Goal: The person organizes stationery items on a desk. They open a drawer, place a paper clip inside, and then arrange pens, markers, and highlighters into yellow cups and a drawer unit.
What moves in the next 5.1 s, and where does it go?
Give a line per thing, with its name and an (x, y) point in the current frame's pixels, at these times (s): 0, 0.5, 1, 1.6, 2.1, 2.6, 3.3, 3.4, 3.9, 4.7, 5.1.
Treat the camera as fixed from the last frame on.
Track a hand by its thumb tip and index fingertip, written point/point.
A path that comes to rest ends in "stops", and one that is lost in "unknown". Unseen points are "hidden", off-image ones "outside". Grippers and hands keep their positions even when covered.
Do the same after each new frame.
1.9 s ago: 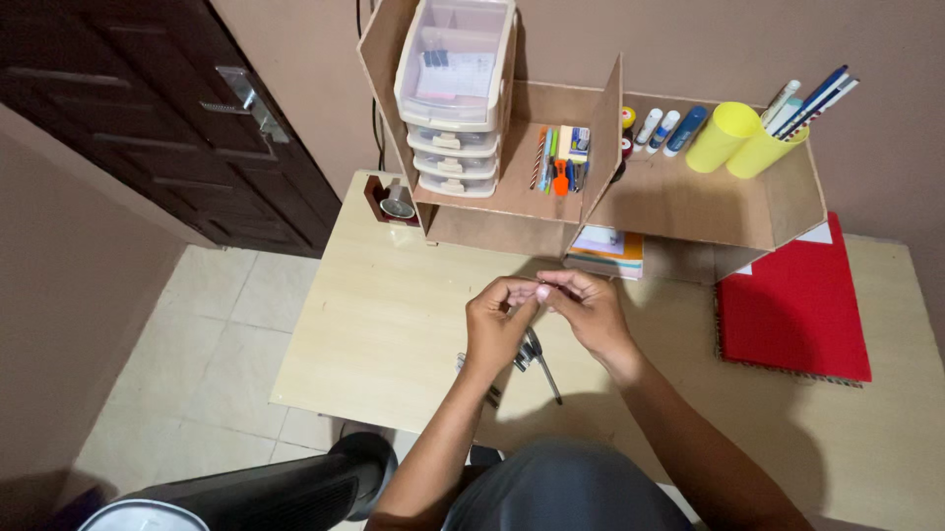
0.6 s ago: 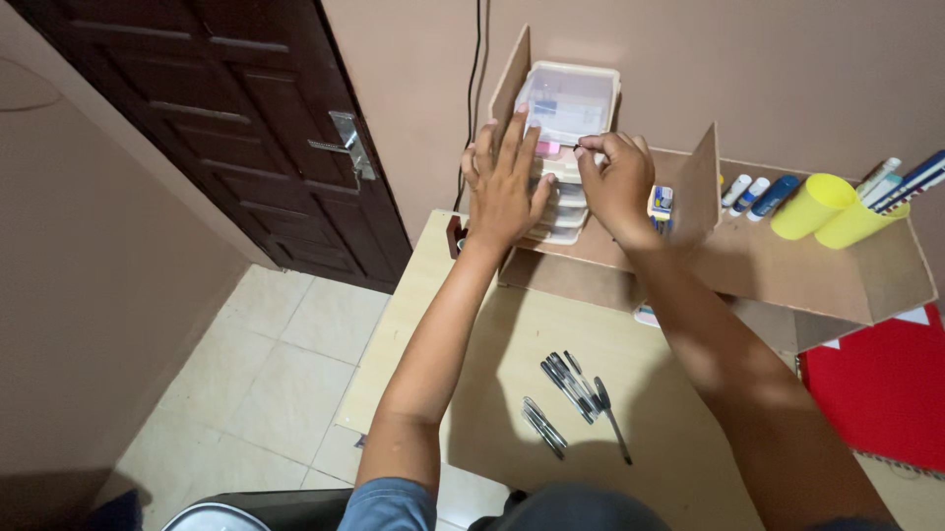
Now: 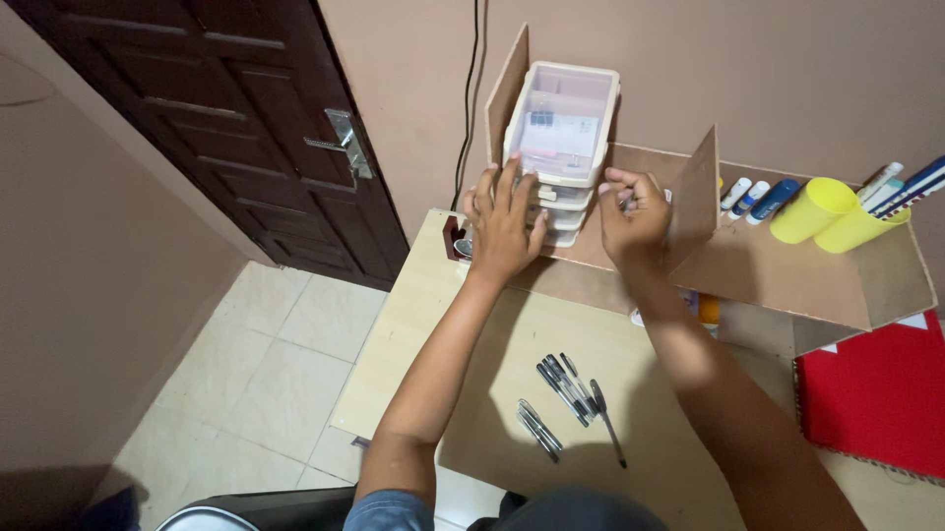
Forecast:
bunch of slim black pens: (539, 429) (539, 429) (539, 429) (539, 429) (541, 432) (538, 424) (590, 400) (593, 396) (580, 385) (621, 400) (654, 411)
left hand: (541, 217)/(531, 175) (554, 224)/(550, 174) (557, 242)/(548, 188) (490, 412)/(475, 389) (550, 435)/(514, 428) (532, 431)/(520, 429) (591, 399)/(584, 389) (589, 396)/(583, 388) (581, 381)/(579, 379) (556, 248)/(519, 229) (548, 246)/(522, 240)
right hand: (604, 186)/(608, 173) (600, 244)/(605, 231) (617, 361)/(618, 351) (604, 457)/(623, 443) (608, 465)/(632, 464) (619, 462)/(636, 460) (600, 419)/(589, 412) (599, 417)/(588, 414) (584, 418)/(573, 421) (618, 423)/(607, 420) (649, 436)/(635, 433)

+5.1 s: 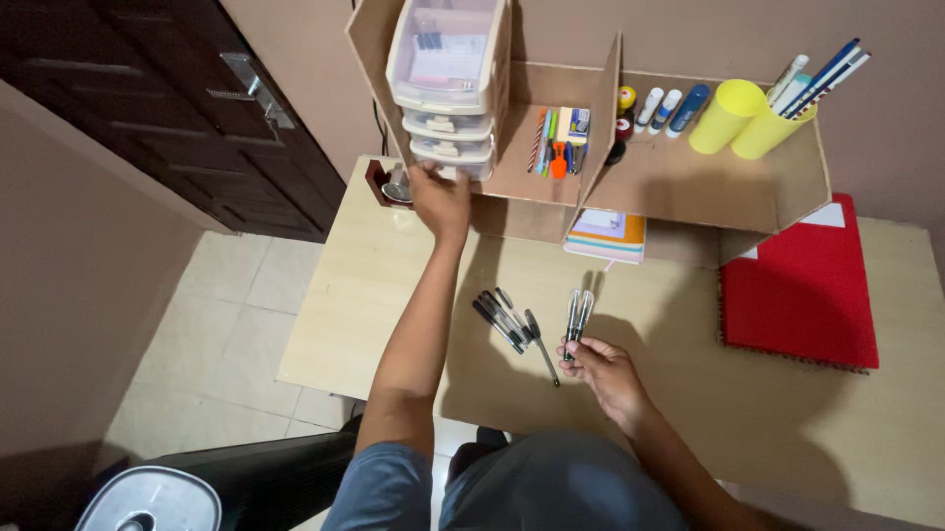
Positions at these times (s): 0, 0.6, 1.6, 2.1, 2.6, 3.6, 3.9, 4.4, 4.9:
clear plastic drawer with white paper: (450, 171) (441, 187) (452, 187) (452, 187) (452, 187) (431, 174) (437, 163) (441, 165) (449, 165)
bunch of slim black pens: (576, 323) (538, 291) (453, 184) (465, 180) (461, 177) (435, 159) (435, 159) hidden hidden
dark gray pen: (542, 347) (542, 347) (542, 347) (542, 347) (542, 347) (526, 322) (522, 315) (524, 330) (535, 342)
left hand: (462, 173)/(434, 169) (451, 215)/(421, 212) (461, 179)/(447, 173) (462, 177)/(452, 173) (456, 175)/(448, 166) (456, 201)/(389, 184) (460, 178)/(395, 157) (461, 173)/(398, 154) (449, 224)/(411, 197)
right hand: (575, 347)/(564, 346) (541, 312)/(532, 313) (466, 235)/(459, 242) (482, 255)/(475, 261) (480, 260)/(472, 265) (494, 312)/(491, 311) (514, 328)/(513, 328) (533, 347)/(530, 349) (550, 367)/(556, 358)

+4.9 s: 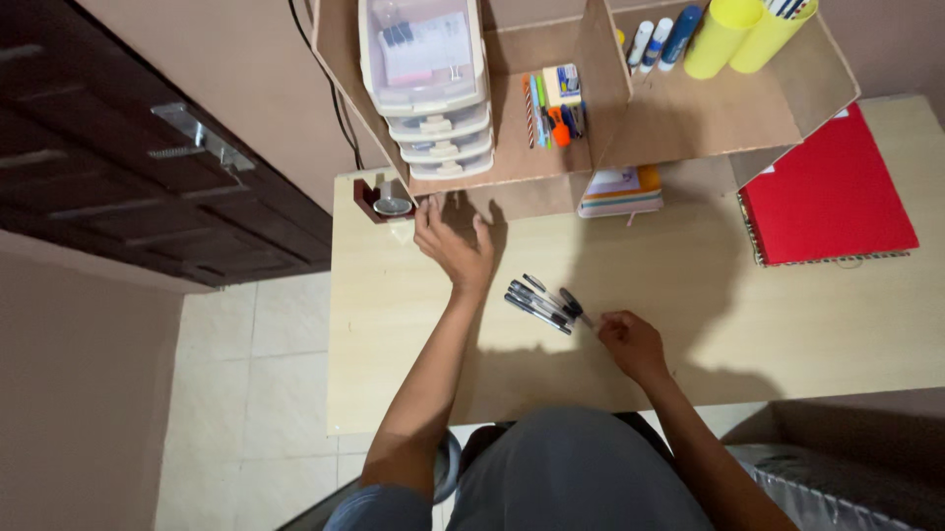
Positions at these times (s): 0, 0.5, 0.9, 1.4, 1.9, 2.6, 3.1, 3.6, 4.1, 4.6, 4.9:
dark gray pen: (579, 310) (602, 319) (742, 204) outside outside outside stops
clear pen with black grip: (545, 294) (576, 297) (598, 285) (653, 290) (656, 284) (647, 284) (661, 289) (653, 295) (737, 260) (795, 252) (818, 259)
clear pen with black tip: (537, 299) (572, 305) (581, 284) (626, 286) (623, 276) (608, 279) (630, 285) (627, 290) (622, 281) (617, 272) (614, 266)
clear pen with dark cap: (536, 313) (574, 313) (608, 306) (656, 295) (664, 283) (669, 286) (696, 293) (709, 304) (858, 331) stops
slim clear pen with black ends: hidden hidden hidden (571, 288) (574, 283) (569, 284) (593, 291) (593, 294) (589, 287) (585, 280) (583, 276)
left hand: (476, 216)/(431, 199) (545, 292)/(505, 281) (571, 295)/(546, 285) (614, 306)/(599, 301) (621, 310)/(604, 301) (615, 306)/(590, 299) (640, 317)/(616, 305) (640, 321)/(618, 309) (661, 264)/(650, 251) (705, 236)/(685, 201) (732, 241)/(725, 201)
right hand: (604, 331)/(605, 320) (622, 348)/(621, 343) (765, 220)/(755, 208) outside outside (695, 196)/(689, 186) (648, 324)/(646, 311) (640, 325)/(645, 316) (711, 294)/(699, 292) (743, 289)/(729, 288) (736, 277)/(720, 270)

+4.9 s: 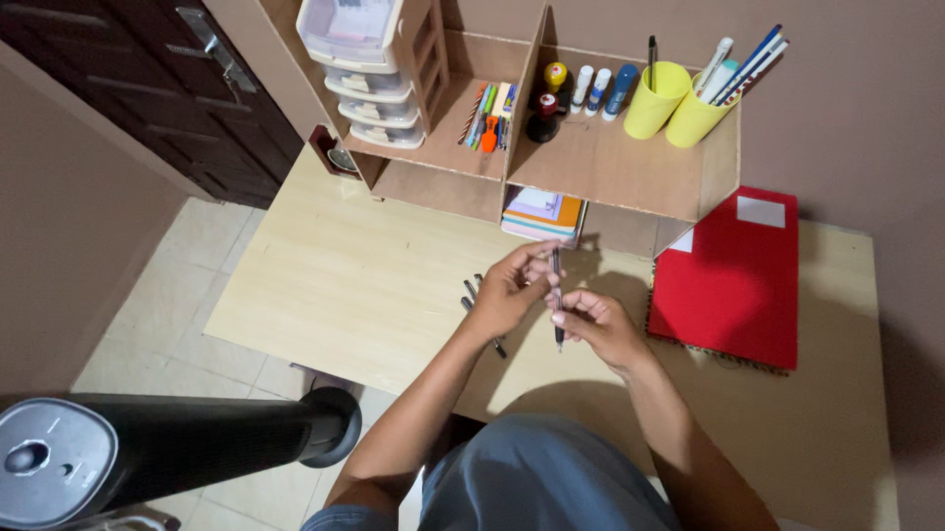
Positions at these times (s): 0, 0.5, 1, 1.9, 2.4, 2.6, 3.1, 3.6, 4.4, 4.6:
clear pen with black grip: (557, 298) (706, 98) (670, 37) (657, 54) (675, 65) (672, 69) (657, 59) (670, 56) (686, 63) (681, 62)
left hand: (552, 279)/(556, 241) (523, 297)/(504, 246) (503, 308)/(484, 262) (498, 313)/(480, 272) (496, 319)/(479, 280) (494, 319)/(479, 281) stops
right hand: (560, 318)/(552, 308) (698, 107)/(729, 62) (660, 62)/(676, 49) (658, 37)/(674, 24) (689, 40)/(700, 23) (688, 45)/(700, 28) (657, 35)/(673, 20) (687, 24)/(703, 14) (695, 53)/(698, 36) (692, 59)/(694, 45)

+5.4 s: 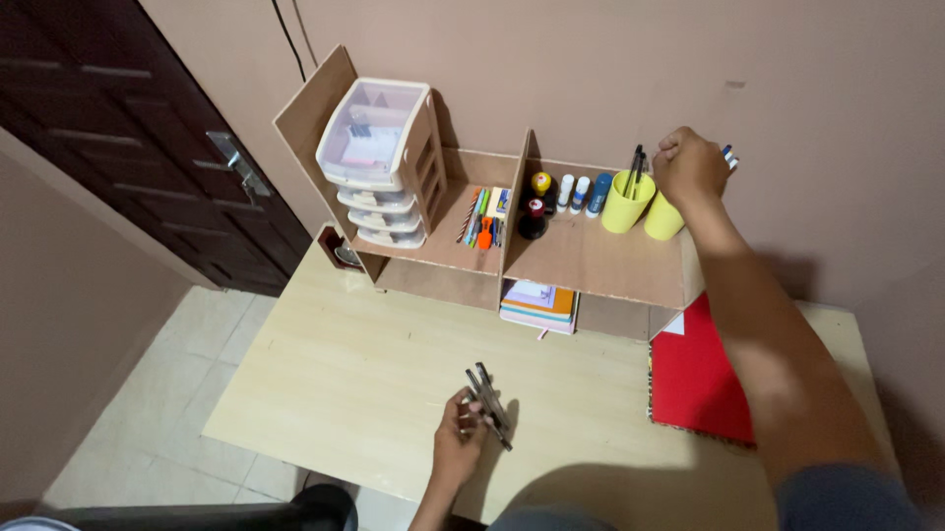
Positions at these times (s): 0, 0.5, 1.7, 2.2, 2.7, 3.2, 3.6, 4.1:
clear pen with black tip: (492, 394) (492, 394) (500, 413) (579, 323) (649, 166) (635, 161) stops
left hand: (484, 422)/(467, 388) (457, 409)/(450, 389) (496, 405)/(498, 388) (534, 414)/(535, 392) (507, 426)/(502, 402) stops
right hand: (662, 154)/(665, 147) (536, 349)/(536, 337) (518, 408)/(517, 399) (609, 294)/(612, 279) (668, 141)/(674, 130) (632, 161)/(648, 150) (620, 169)/(637, 152) (635, 163)/(642, 150)

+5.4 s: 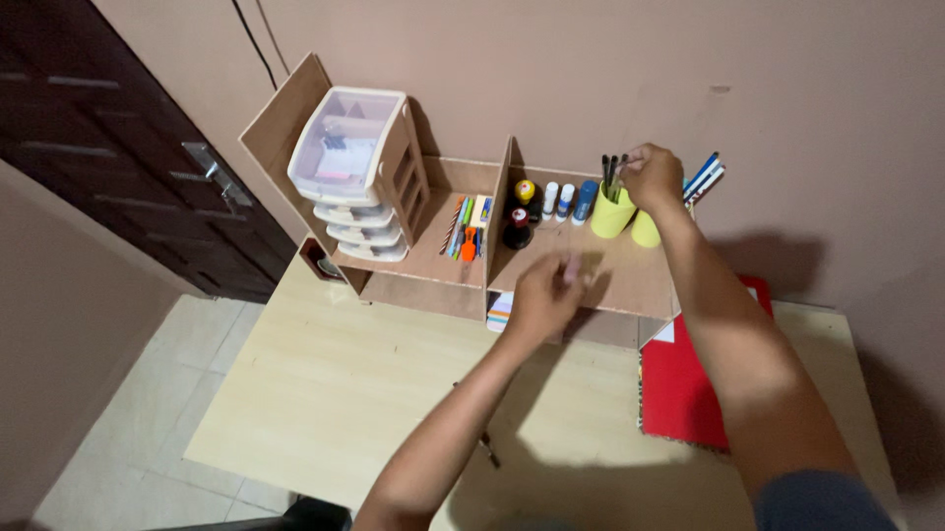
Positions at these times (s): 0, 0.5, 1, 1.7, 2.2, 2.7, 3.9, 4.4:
clear pen with black tip: (620, 176) (630, 177) (631, 180) (633, 179) (636, 177) (636, 191) stops
clear pen with dark cap: (486, 447) (486, 447) (486, 447) (486, 447) (486, 447) (486, 447) (479, 436) (517, 428)
slim clear pen with black ends: (462, 402) (462, 402) (462, 402) (462, 402) (462, 402) (462, 402) (462, 402) (486, 409)
left hand: (584, 276)/(574, 263) (622, 165)/(616, 153) (625, 165)/(623, 160) (627, 166)/(621, 162) (624, 170)/(622, 161) (601, 270)/(598, 252) (477, 430)/(461, 421) (491, 427)/(478, 422)
right hand: (622, 168)/(627, 161) (631, 176)/(638, 170) (639, 174)/(644, 166) (645, 171)/(652, 160) (650, 170)/(656, 158) (629, 241)/(636, 232) (491, 460)/(497, 453) (525, 444)/(520, 442)

